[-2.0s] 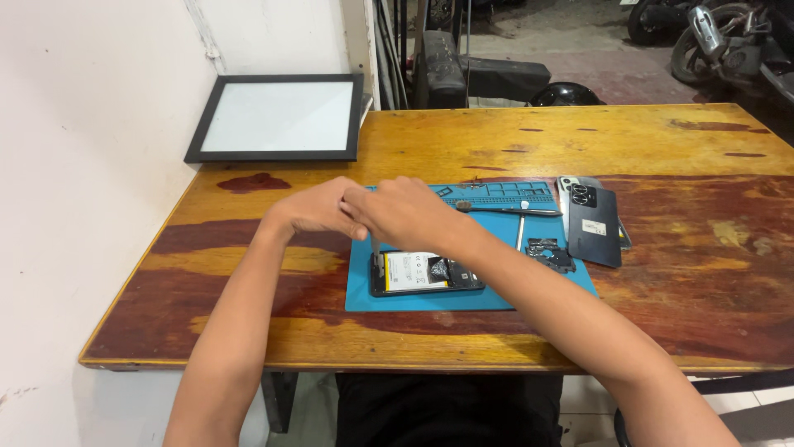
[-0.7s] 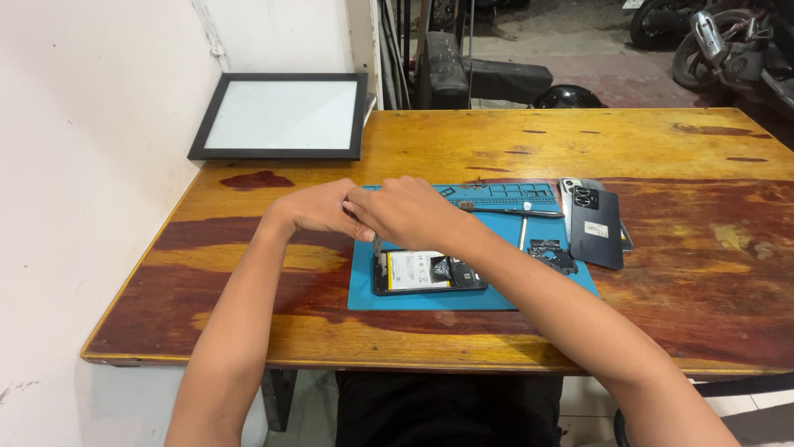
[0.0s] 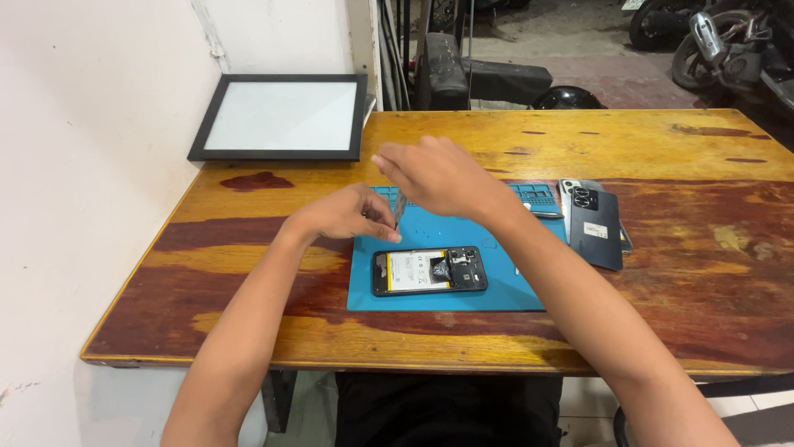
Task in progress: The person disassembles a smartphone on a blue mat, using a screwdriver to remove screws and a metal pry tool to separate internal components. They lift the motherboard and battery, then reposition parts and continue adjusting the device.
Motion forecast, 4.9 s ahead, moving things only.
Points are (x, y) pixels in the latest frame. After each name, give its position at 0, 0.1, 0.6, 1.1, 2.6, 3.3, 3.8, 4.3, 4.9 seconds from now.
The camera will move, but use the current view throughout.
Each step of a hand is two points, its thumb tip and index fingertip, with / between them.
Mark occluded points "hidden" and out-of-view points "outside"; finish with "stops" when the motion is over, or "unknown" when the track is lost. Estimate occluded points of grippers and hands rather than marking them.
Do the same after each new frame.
silver precision screwdriver: (401, 202) (406, 195) (411, 186) (381, 247) (380, 259) hidden hidden hidden (378, 239)
left hand: (396, 243)/(390, 236) (401, 234)/(395, 229) (404, 217)/(407, 214) (386, 213)/(382, 207) (378, 224)/(391, 210) (381, 228)/(394, 219) (379, 225)/(386, 217) (375, 232)/(385, 217) (374, 233)/(389, 217)
right hand: (378, 163)/(395, 170) (384, 149)/(403, 159) (388, 140)/(406, 150) (341, 235)/(362, 232) (386, 289)/(378, 269) (372, 259)/(376, 244) (375, 268)/(372, 240) (387, 281)/(371, 252) (379, 251)/(376, 242)

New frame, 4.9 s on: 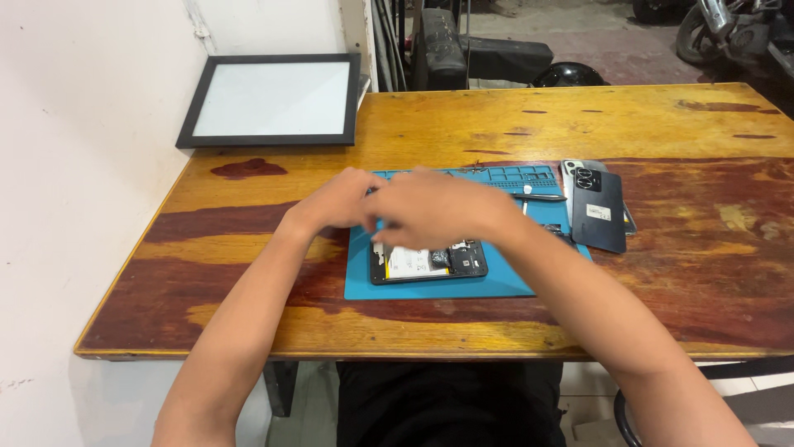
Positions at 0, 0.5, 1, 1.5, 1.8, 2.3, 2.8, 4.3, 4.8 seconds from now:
silver precision screwdriver: (380, 230) (460, 153) (473, 146) (474, 143) (466, 149) (414, 199) (382, 234) hidden hidden
left hand: (375, 223)/(390, 207) (379, 279)/(383, 271) (378, 278)/(378, 272) (387, 256)/(387, 254) (412, 217)/(414, 212) (404, 211)/(391, 208) (381, 216)/(385, 203) (364, 200)/(381, 188) (365, 199)/(381, 186)
right hand: (380, 241)/(377, 233) (454, 154)/(449, 145) (461, 146)/(459, 137) (473, 141)/(459, 135) (462, 146)/(452, 137) (406, 208)/(400, 199) (373, 252)/(375, 249) (360, 258)/(367, 250) (359, 262)/(370, 248)

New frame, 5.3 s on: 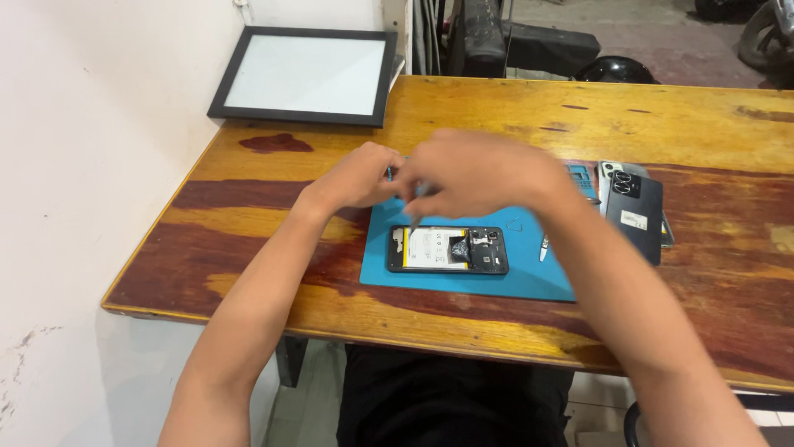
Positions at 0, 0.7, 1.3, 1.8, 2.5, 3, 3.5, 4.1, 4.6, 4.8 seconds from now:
opened smartphone with exposed battery: (447, 250) (448, 246) (444, 248) (444, 248) (444, 247) (446, 246) (453, 249) (441, 200) (429, 189) (424, 187)
silver precision screwdriver: (421, 196) (517, 190) (520, 188) (517, 195) (517, 192) (532, 182) (532, 183) (550, 161) (528, 133) (509, 147)
left hand: (401, 193)/(403, 189) (461, 280)/(470, 222) (473, 249)/(470, 221) (472, 248)/(466, 226) (471, 248)/(467, 226) (444, 279)/(454, 230) (444, 278)/(464, 240) (453, 188)/(447, 177) (432, 162)/(419, 178) (430, 160)/(423, 171)
right hand: (410, 215)/(409, 210) (510, 194)/(512, 191) (508, 191)/(514, 194) (506, 196)/(517, 198) (507, 194)/(518, 197) (525, 185)/(526, 181) (524, 184)/(527, 183) (542, 167)/(548, 159) (514, 138)/(531, 157) (473, 178)/(513, 165)

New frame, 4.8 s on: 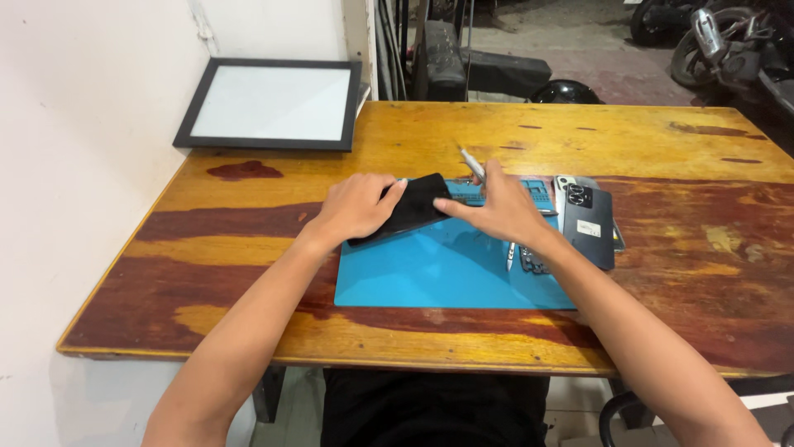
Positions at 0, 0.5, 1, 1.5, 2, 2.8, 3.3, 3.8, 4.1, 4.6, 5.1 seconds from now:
opened smartphone with exposed battery: (397, 209) (380, 172) (277, 123) (268, 125) (320, 143) (332, 159) (372, 175) (388, 188) stops
silver precision screwdriver: (475, 168) (490, 155) (376, 250) (317, 268) (416, 226) (419, 223) (432, 216) (429, 185) (431, 183) (433, 185) (439, 183)
left hand: (401, 182)/(395, 193) (377, 150)/(388, 187) (240, 102)/(298, 135) (225, 103)/(290, 135) (280, 128)/(333, 162) (287, 133)/(337, 177) (364, 143)/(384, 193) (386, 159)/(395, 204) stops
right hand: (443, 198)/(480, 184) (469, 167)/(491, 184) (372, 256)/(358, 245) (324, 265)/(323, 256) (419, 229)/(413, 219) (416, 231)/(416, 207) (410, 228)/(450, 228) (425, 183)/(431, 199) (426, 180)/(432, 198) (425, 183)/(436, 199) (427, 186)/(436, 180)

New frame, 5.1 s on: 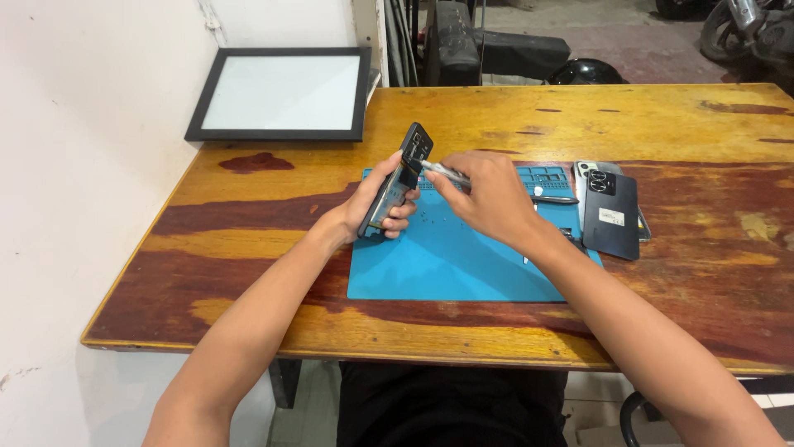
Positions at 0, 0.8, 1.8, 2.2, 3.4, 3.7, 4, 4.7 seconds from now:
opened smartphone with exposed battery: (396, 181) (399, 182) (398, 183) (409, 202) (388, 184) (383, 183) (381, 179) (336, 154)
silver precision screwdriver: (444, 173) (449, 174) (460, 168) (473, 141) (456, 141) (453, 144) (447, 151) (523, 171)
left hand: (395, 150)/(404, 200) (394, 150)/(408, 199) (399, 149)/(403, 200) (410, 180)/(385, 201) (357, 156)/(399, 199) (351, 152)/(393, 200) (348, 154)/(390, 197) (348, 134)/(342, 159)
right hand: (431, 176)/(441, 169) (434, 174)/(446, 182) (458, 173)/(476, 165) (444, 155)/(481, 173) (463, 133)/(470, 171) (460, 135)/(468, 171) (450, 142)/(469, 174) (523, 184)/(532, 176)

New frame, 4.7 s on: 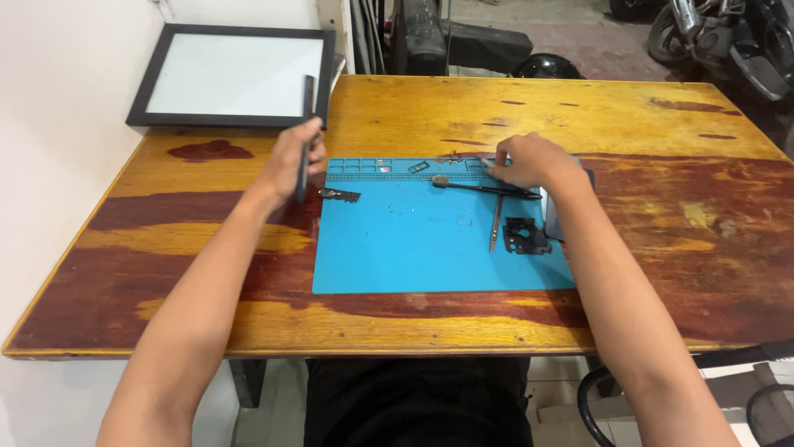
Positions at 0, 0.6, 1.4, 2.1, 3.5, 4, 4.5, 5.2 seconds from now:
opened smartphone with exposed battery: (305, 139) (255, 127) (247, 129) (254, 131) (259, 131) (256, 128) (259, 131) (261, 132)
silver precision screwdriver: (494, 163) (476, 161) (506, 142) (506, 142) (567, 206) (555, 218) stops
flat metal pry tool: (496, 221) (496, 221) (496, 221) (496, 221) (496, 221) (498, 215) (477, 200) (466, 177)
black-handled cleaning brush: (486, 189) (486, 189) (486, 189) hidden (507, 182) (496, 189) stops
left hand: (318, 119)/(312, 145) (254, 103)/(265, 131) (236, 104)/(261, 133) (249, 110)/(274, 138) (256, 109)/(277, 136) (252, 106)/(273, 134) (256, 109)/(277, 137) (258, 110)/(280, 138)
right hand: (493, 176)/(502, 168) (506, 180)/(499, 165) (464, 218)/(454, 208) (458, 208)/(460, 202) (552, 201)/(571, 196) (521, 215)/(513, 207) (505, 212)/(502, 204) (499, 192)/(496, 185)

